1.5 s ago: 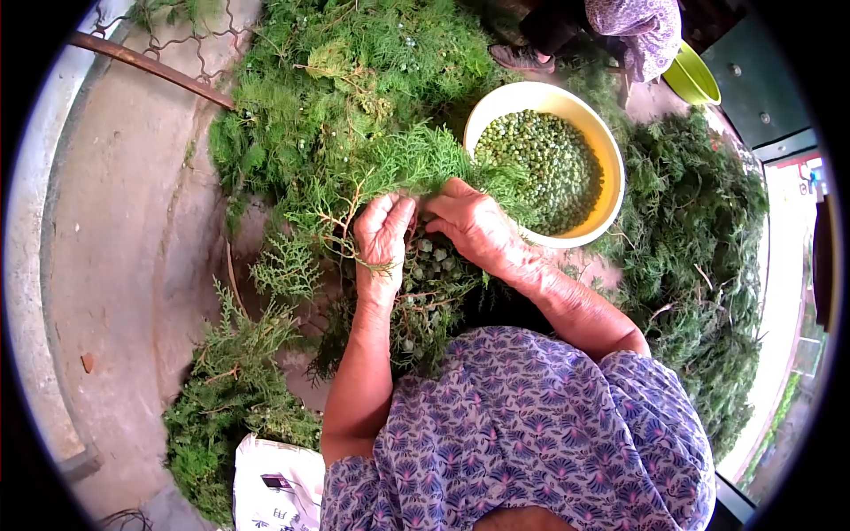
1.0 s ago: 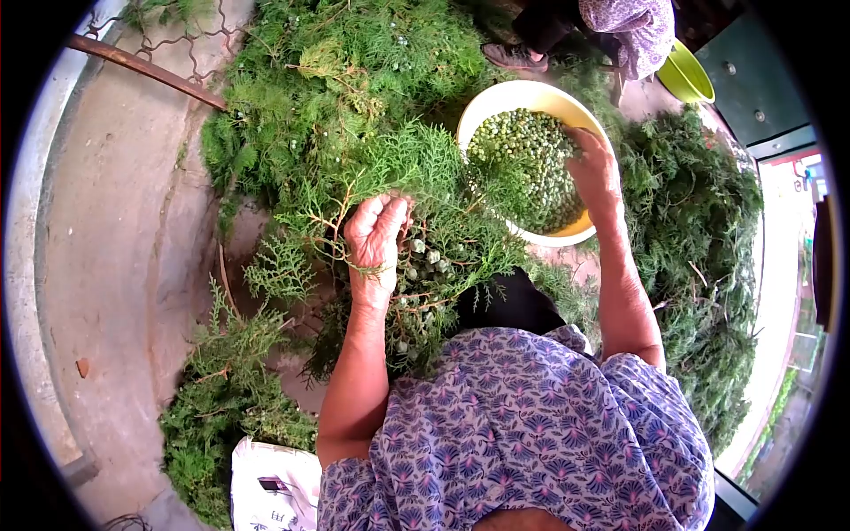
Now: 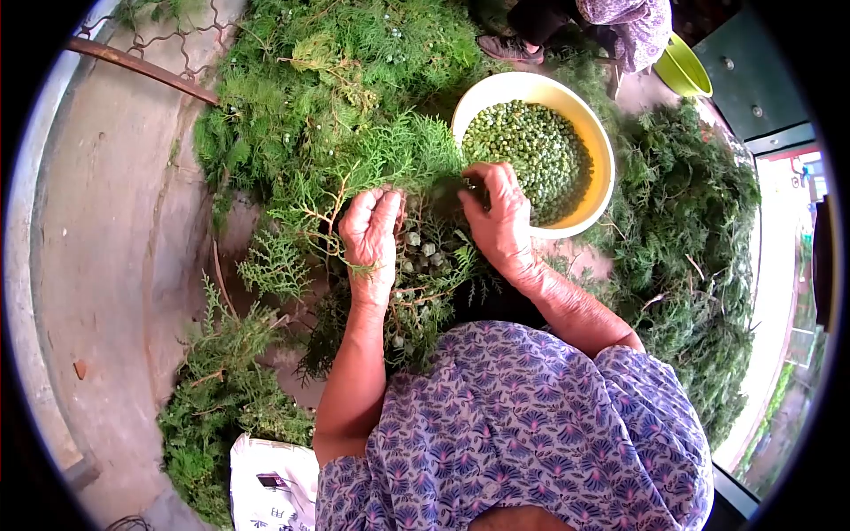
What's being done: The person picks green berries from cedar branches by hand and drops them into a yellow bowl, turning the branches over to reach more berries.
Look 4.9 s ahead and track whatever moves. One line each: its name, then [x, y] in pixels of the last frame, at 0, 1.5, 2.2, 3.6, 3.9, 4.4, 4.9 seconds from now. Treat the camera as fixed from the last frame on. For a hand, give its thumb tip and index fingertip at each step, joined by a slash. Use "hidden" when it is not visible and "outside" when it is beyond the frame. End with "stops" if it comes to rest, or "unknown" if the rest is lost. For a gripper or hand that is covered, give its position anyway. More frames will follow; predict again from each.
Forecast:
left hand: [394, 196]/[397, 191] [385, 195]/[382, 193] [425, 239]/[441, 243] [419, 246]/[429, 240] [412, 244]/[419, 244] [411, 242]/[418, 243] [419, 246]/[421, 246]
right hand: [465, 198]/[470, 171] [442, 184]/[420, 157] [471, 275]/[457, 248] [438, 257]/[435, 229] [436, 261]/[437, 235] [432, 264]/[429, 234] [437, 257]/[434, 235]

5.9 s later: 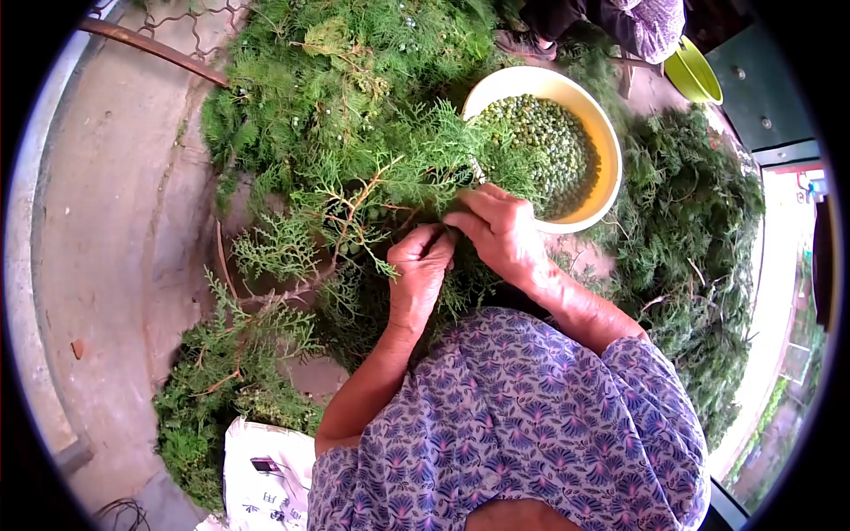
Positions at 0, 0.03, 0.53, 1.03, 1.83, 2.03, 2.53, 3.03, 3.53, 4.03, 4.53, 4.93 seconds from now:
cedar branch with green berries: [401, 206] [400, 205] [404, 201] [369, 207] [373, 204] [383, 200] [412, 200] [372, 207] stops
left hand: [450, 236]/[453, 237] [450, 236]/[453, 238] [450, 230]/[453, 226] [379, 252]/[380, 232] [362, 218]/[349, 205] [396, 223]/[390, 205] [398, 212]/[389, 206] [359, 195]/[355, 184] [363, 210]/[332, 201] [371, 194]/[367, 189] [376, 187]/[370, 183] [363, 186]/[362, 183]
right hand: [454, 220]/[458, 203] [449, 217]/[457, 204] [501, 169]/[498, 160] [434, 231]/[427, 214] [435, 188]/[421, 174] [443, 173]/[428, 157] [387, 243]/[368, 213] [419, 183]/[409, 172] [378, 206]/[366, 168] [381, 188]/[375, 175] [421, 131]/[415, 132] [399, 254]/[383, 254]

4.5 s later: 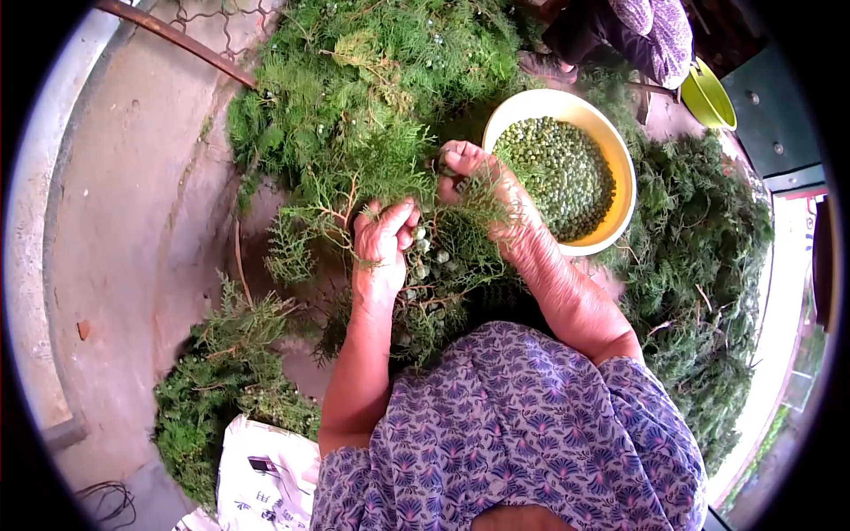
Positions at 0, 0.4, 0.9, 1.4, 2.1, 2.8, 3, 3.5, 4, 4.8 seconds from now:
cedar branch with green berries: [405, 218] [403, 216] [400, 219] [417, 208] [402, 212] [393, 218] [396, 216] [401, 215] [400, 215] [408, 237]
left hand: [405, 200]/[398, 196] [392, 199]/[390, 195] [389, 199]/[386, 193] [396, 204]/[390, 198] [398, 201]/[393, 197] [394, 194]/[386, 210] [400, 195]/[386, 192] [397, 194]/[389, 194] [400, 200]/[393, 207] [382, 265]/[385, 240]
right hand: [452, 150]/[445, 151] [429, 265]/[413, 264] [424, 204]/[415, 181] [409, 203]/[405, 182] [434, 188]/[434, 176] [436, 221]/[435, 215] [478, 179]/[467, 176] [426, 253]/[418, 232] [449, 208]/[439, 213] [570, 173]/[571, 156]

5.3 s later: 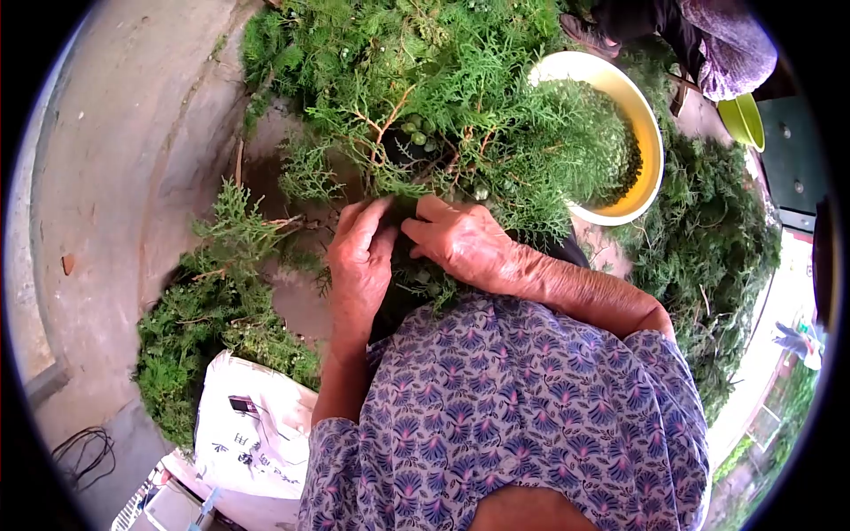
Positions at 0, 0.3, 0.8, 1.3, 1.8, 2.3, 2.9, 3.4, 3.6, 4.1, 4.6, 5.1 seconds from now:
cedar branch with green berries: [438, 162] [436, 153] [427, 146] [421, 159] [424, 160] [426, 161] [423, 160] [422, 161] [419, 163] [419, 164] [419, 164] [428, 164]
left hand: [394, 227]/[390, 207] [384, 199]/[377, 179] [371, 191]/[365, 175] [376, 182]/[372, 167] [421, 179]/[410, 163] [422, 172]/[424, 177] [422, 174]/[418, 169] [408, 182]/[416, 172] [401, 185]/[408, 170] [424, 176]/[418, 177] [388, 184]/[401, 185] [520, 180]/[518, 171]
right hand: [421, 254]/[419, 236] [433, 251]/[425, 237] [417, 173]/[408, 165] [429, 160]/[427, 145] [441, 170]/[431, 154] [439, 177]/[430, 157] [432, 184]/[430, 165] [432, 182]/[425, 166] [440, 175]/[430, 166] [426, 186]/[432, 169] [429, 176]/[426, 166] [535, 138]/[479, 163]

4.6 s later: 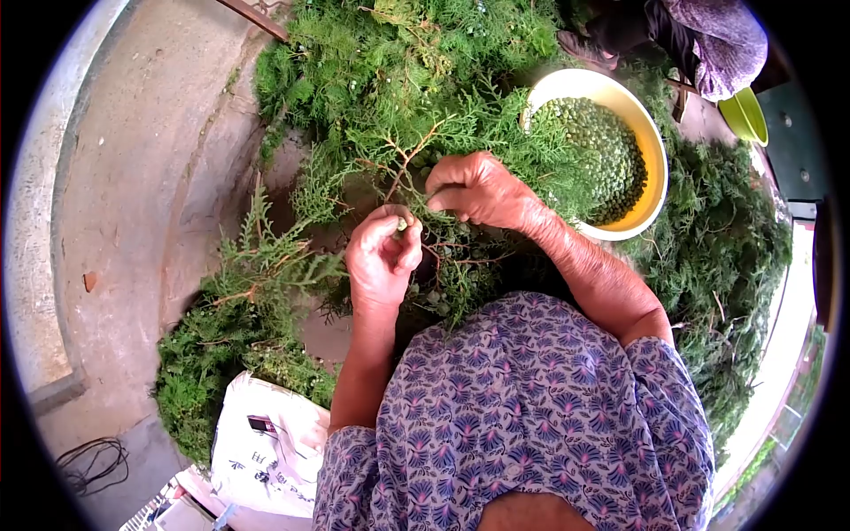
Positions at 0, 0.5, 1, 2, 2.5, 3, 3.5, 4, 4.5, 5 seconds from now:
cedar branch with green berries: [425, 194] [433, 194] [433, 194] [331, 158] [233, 147] [298, 131] [379, 158] [361, 178] [383, 138] [379, 170]
left hand: [394, 216]/[406, 216] [505, 207]/[505, 199] [393, 239]/[381, 218] [251, 200]/[288, 171] [253, 160]/[294, 115] [322, 153]/[372, 127] [397, 172]/[462, 166] [383, 152]/[422, 148] [422, 169]/[445, 177] [435, 180]/[449, 167]
right hand: [431, 206]/[428, 197] [522, 166]/[472, 193] [661, 140]/[649, 130] [604, 127]/[596, 114] [434, 146]/[420, 135] [426, 182]/[414, 163] [559, 138]/[552, 117] [634, 126]/[637, 112] [461, 227]/[430, 193] [457, 218]/[443, 187]

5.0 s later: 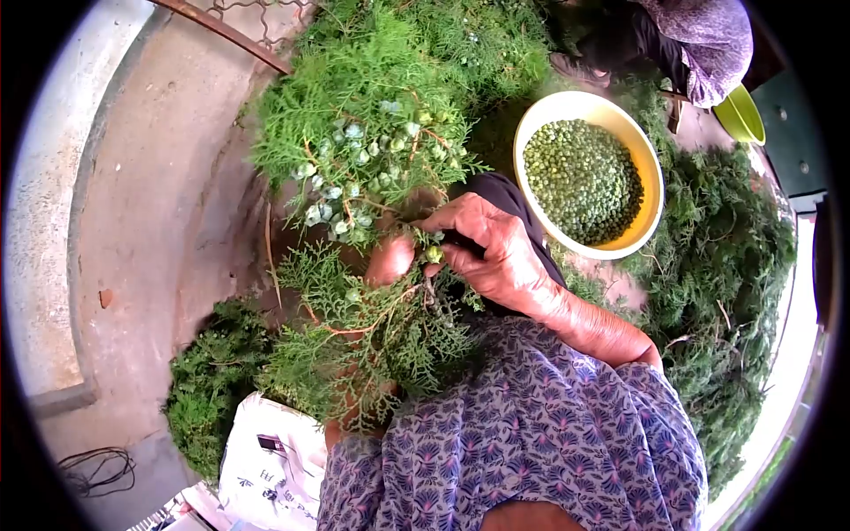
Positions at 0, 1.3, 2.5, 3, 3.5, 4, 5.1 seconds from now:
cedar branch with green berries: [379, 206] [374, 214] [372, 224] [375, 209] [385, 215] [370, 235] [310, 162]
left hand: [426, 215]/[439, 202] [418, 216]/[433, 242] [422, 211]/[434, 231] [439, 206]/[457, 217] [417, 226]/[449, 218] [390, 212]/[418, 224] [325, 174]/[320, 167]
right hand: [445, 249]/[430, 222] [503, 167]/[495, 166] [498, 202]/[488, 197] [376, 282]/[356, 252] [410, 165]/[407, 189] [631, 157]/[640, 144] [386, 296]/[385, 245]

